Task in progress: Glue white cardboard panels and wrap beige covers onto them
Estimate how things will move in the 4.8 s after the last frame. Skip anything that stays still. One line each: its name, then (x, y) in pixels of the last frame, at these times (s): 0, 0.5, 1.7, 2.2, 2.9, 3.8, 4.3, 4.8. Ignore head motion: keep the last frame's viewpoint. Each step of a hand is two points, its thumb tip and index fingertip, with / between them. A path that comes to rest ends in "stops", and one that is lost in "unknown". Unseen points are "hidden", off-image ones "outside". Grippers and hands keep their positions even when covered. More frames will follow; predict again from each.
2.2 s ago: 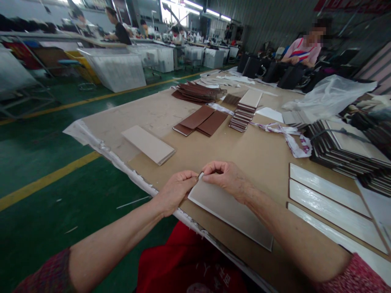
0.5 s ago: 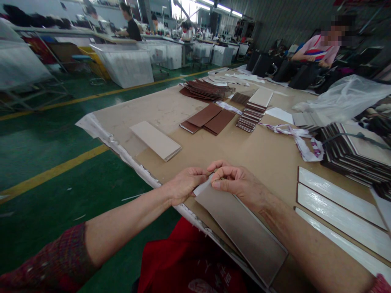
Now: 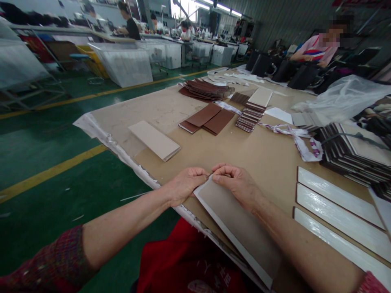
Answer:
beige cover sheet: (239, 227) (237, 226) (238, 217) (226, 198) (219, 199) stops
white cardboard panel with brown edge: (236, 231) (235, 228) (238, 217) (226, 198) (219, 200) stops
left hand: (214, 179)/(211, 182) (213, 177)/(210, 180) (213, 184)/(209, 179) (206, 179)/(201, 172) (191, 198)/(203, 174) (187, 194)/(201, 173) stops
right hand: (214, 177)/(215, 181) (209, 176)/(209, 178) (237, 165)/(235, 161) (271, 207)/(269, 191) (248, 228)/(242, 199) (251, 223)/(242, 202) (253, 223)/(244, 201) (252, 221)/(242, 205)

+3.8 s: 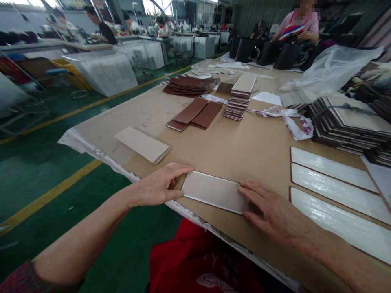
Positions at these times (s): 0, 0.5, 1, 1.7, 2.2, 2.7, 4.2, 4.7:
beige cover sheet: (214, 192) (215, 192) (214, 192) (213, 192) (212, 192) (212, 191) (221, 194) (222, 195)
white cardboard panel with brown edge: (214, 193) (215, 193) (214, 193) (213, 192) (212, 193) (212, 192) (221, 195) (222, 196)
left hand: (182, 192)/(194, 169) (183, 192)/(194, 169) (182, 192)/(195, 168) (183, 192)/(193, 168) (183, 191)/(194, 174) (183, 192)/(193, 179) (200, 223)/(202, 190) (196, 222)/(200, 193)
right hand: (249, 210)/(238, 190) (251, 209)/(240, 189) (250, 208)/(239, 193) (248, 207)/(238, 196) (247, 208)/(239, 197) (247, 208)/(239, 197) (250, 230)/(248, 203) (316, 186)/(299, 201)

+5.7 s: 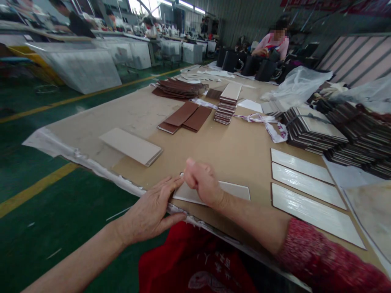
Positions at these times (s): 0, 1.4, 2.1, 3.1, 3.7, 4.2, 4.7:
beige cover sheet: (215, 194) (188, 220) (216, 214) (222, 202) (226, 175) (274, 211) (279, 213)
white cardboard panel with brown edge: (215, 195) (188, 220) (216, 214) (222, 202) (226, 175) (274, 211) (279, 213)
left hand: (183, 214)/(184, 182) (188, 215)/(195, 215) (198, 169)/(204, 168) (209, 141)/(211, 148) (222, 149)/(224, 153) (264, 188)/(258, 192) (276, 187)/(267, 185)
right hand: (191, 157)/(197, 183) (212, 270)/(205, 247) (235, 212)/(227, 218) (237, 197)/(231, 206) (246, 150)/(237, 149) (316, 161)/(300, 172) (307, 143)/(291, 165)

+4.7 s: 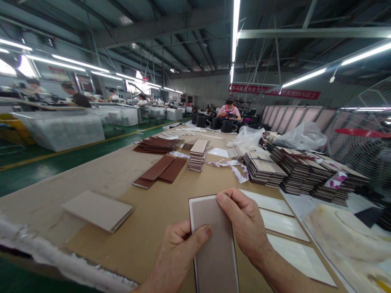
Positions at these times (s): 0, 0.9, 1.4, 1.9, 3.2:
beige cover sheet: (214, 251) (208, 169) (201, 143) hidden (186, 237)
white cardboard panel with brown edge: (214, 251) (207, 168) (199, 143) hidden (186, 239)
left hand: (210, 227)/(215, 228) (185, 184)/(192, 188) (188, 189)/(193, 194) unknown
right hand: (217, 191)/(219, 207) (208, 163)/(212, 169) (200, 133)/(200, 132) unknown

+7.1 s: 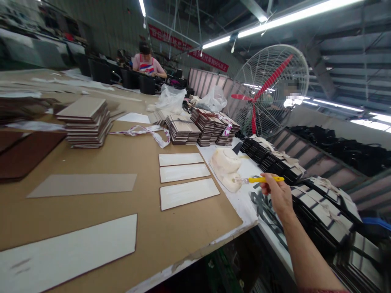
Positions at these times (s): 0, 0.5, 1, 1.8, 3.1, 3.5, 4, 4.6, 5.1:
white cardboard panel with brown edge: (68, 254) (77, 251) (82, 244) (54, 257) (75, 245) (62, 253) (72, 249) (78, 245) (80, 245)
yellow-handled glue brush: (261, 180) (210, 193) (98, 220) (21, 243) (127, 202) (6, 260) (56, 245) (131, 211) (92, 215)

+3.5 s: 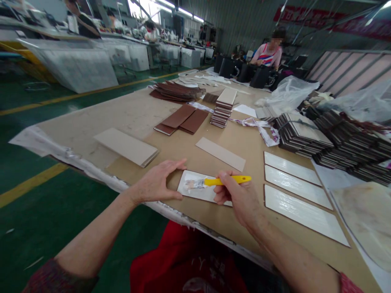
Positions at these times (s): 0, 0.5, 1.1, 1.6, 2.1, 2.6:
yellow-handled glue brush: (219, 181) (233, 189) (279, 201) (264, 187) (216, 175) (230, 177)
right hand: (220, 171)/(219, 179) (233, 178)/(233, 187) (277, 190)/(275, 198) (264, 177)/(261, 185) (218, 166)/(218, 173) (228, 167)/(228, 176)

